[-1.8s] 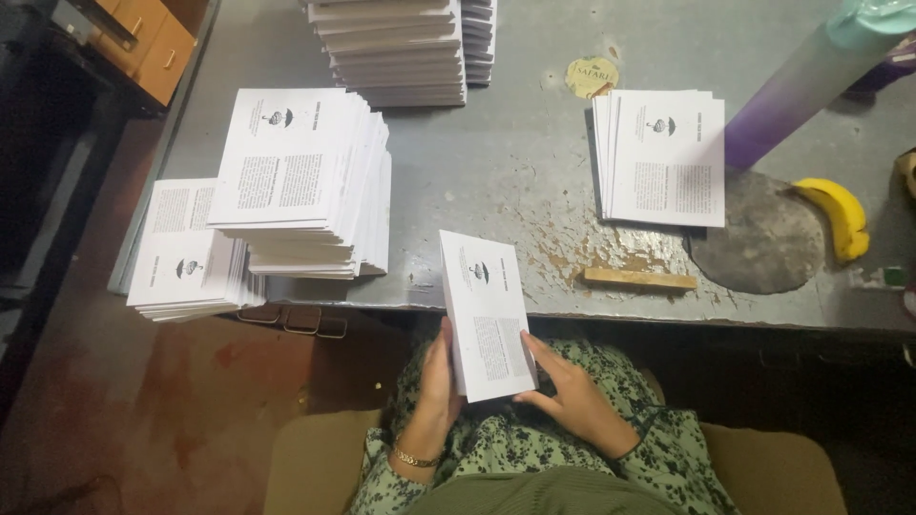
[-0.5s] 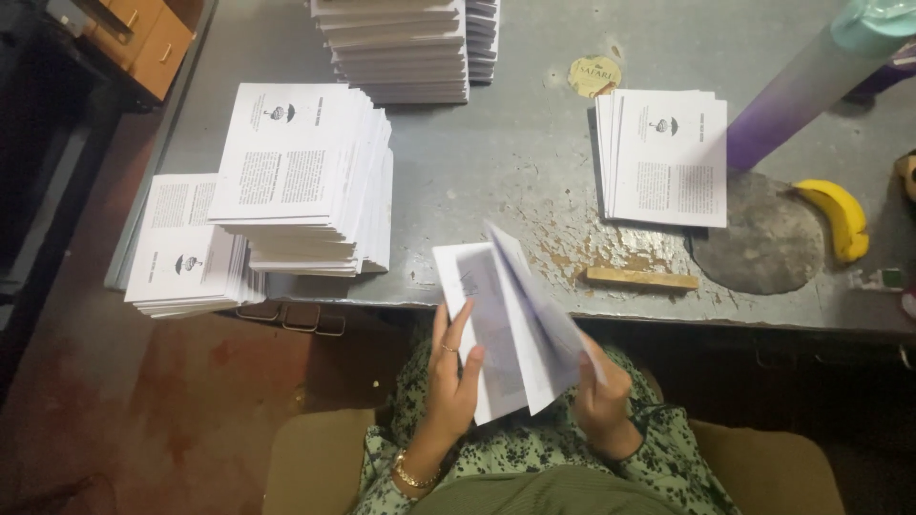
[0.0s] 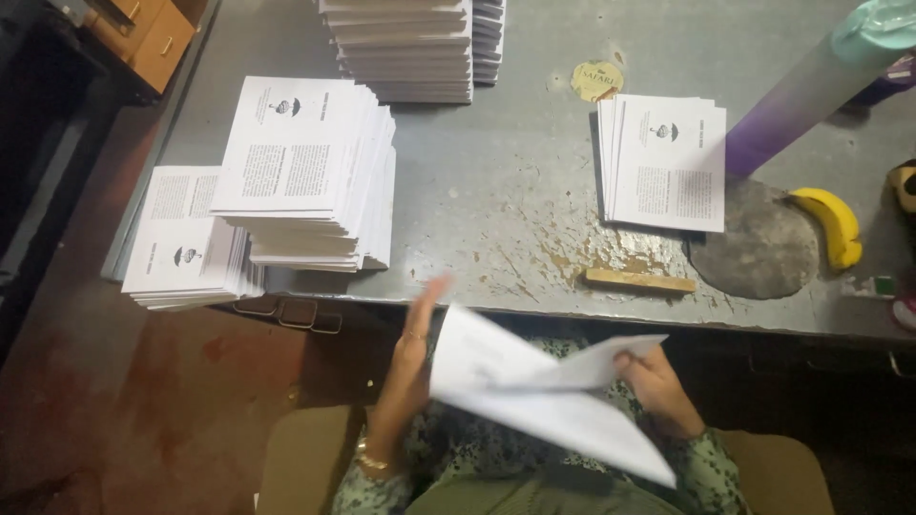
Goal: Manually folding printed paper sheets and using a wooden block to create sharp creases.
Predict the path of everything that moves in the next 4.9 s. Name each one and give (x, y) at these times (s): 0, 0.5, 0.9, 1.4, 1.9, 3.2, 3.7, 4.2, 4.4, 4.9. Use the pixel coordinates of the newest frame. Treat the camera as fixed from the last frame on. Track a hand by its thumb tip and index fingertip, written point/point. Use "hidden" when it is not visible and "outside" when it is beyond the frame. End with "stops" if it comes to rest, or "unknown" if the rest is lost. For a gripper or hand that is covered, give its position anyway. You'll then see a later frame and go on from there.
printed paper sheet: (544, 393) (517, 463) (531, 440) (536, 454) (529, 443) (518, 302) (492, 261) (504, 260) stops
left hand: (469, 350)/(438, 293) (450, 476)/(456, 477) (453, 482)/(481, 458) (455, 485)/(487, 463) (441, 483)/(442, 456) (443, 309)/(428, 296) (383, 276)/(410, 278) (499, 313)/(507, 285) (501, 295)/(499, 268) (483, 234)/(483, 206)
right hand: (618, 357)/(601, 347) (649, 506)/(544, 445) outside/(530, 479) unknown

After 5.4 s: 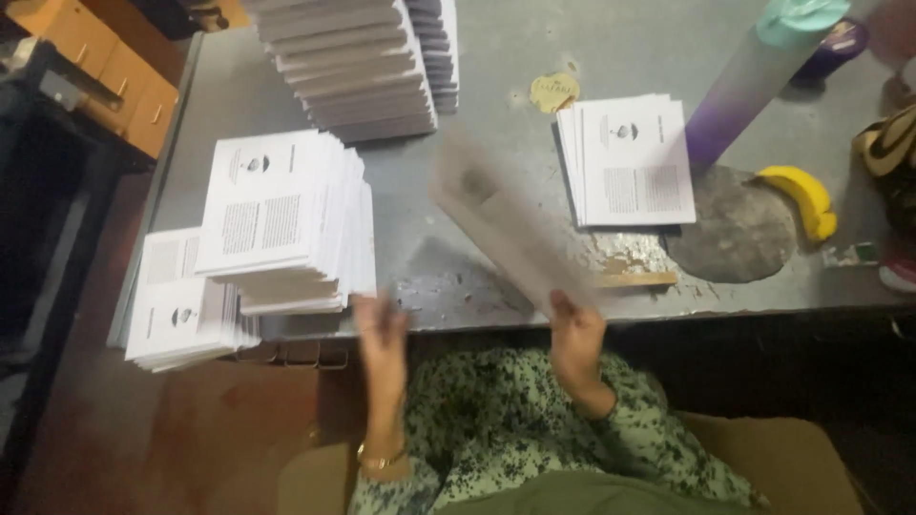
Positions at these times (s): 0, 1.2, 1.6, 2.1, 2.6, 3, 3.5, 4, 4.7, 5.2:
printed paper sheet: (512, 229) (499, 286) (514, 271) (510, 275) (478, 274) (527, 259) (481, 270) (477, 275) (478, 321) (481, 340)
left hand: (406, 306)/(362, 283) (443, 321)/(432, 311) (447, 299)/(406, 265) (500, 298)/(503, 272) (510, 302)/(511, 281) (524, 290)/(524, 259) (486, 279)/(476, 268) (474, 289)/(439, 277) (455, 330)/(433, 330) (466, 356)/(449, 355)
right hand: (558, 301)/(548, 284) (634, 313)/(615, 310) (559, 298)/(589, 281) (549, 298)/(568, 281) (520, 316)/(511, 287) (561, 289)/(575, 281) (521, 300)/(506, 277) (514, 341)/(498, 300) (519, 347)/(524, 334) (522, 347)/(527, 323)

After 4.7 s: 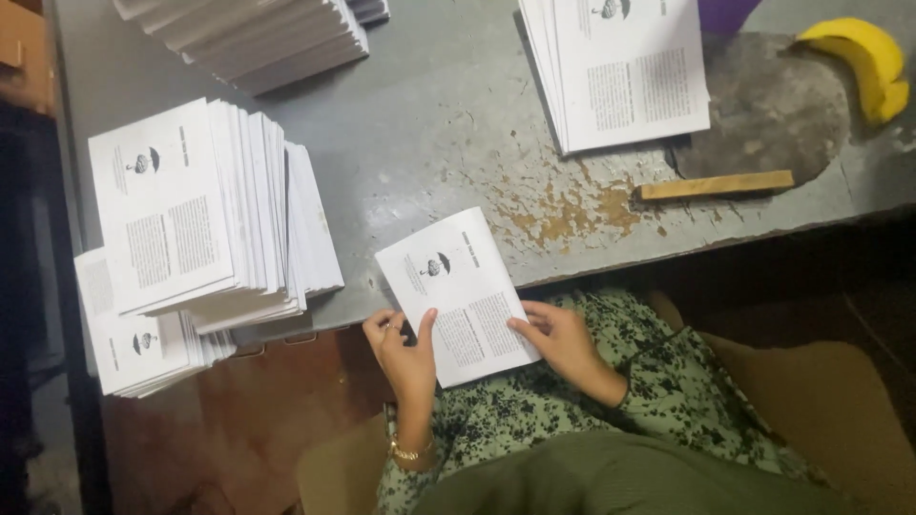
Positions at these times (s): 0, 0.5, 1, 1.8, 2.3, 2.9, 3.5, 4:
printed paper sheet: (457, 298) (463, 319) (471, 316) (468, 333) (461, 332) (460, 333) (464, 340) (464, 340)
left hand: (434, 311)/(410, 315) (452, 335)/(435, 334) (459, 346)/(444, 337) (440, 354)/(435, 341) (440, 352)/(432, 343) (439, 352)/(427, 342) stops
right hand: (506, 322)/(510, 302) (508, 325)/(511, 294) (518, 326)/(524, 295) (526, 327)/(528, 299) (507, 347)/(515, 305) (510, 342)/(511, 320) (518, 344)/(511, 326) (522, 340)/(518, 327)

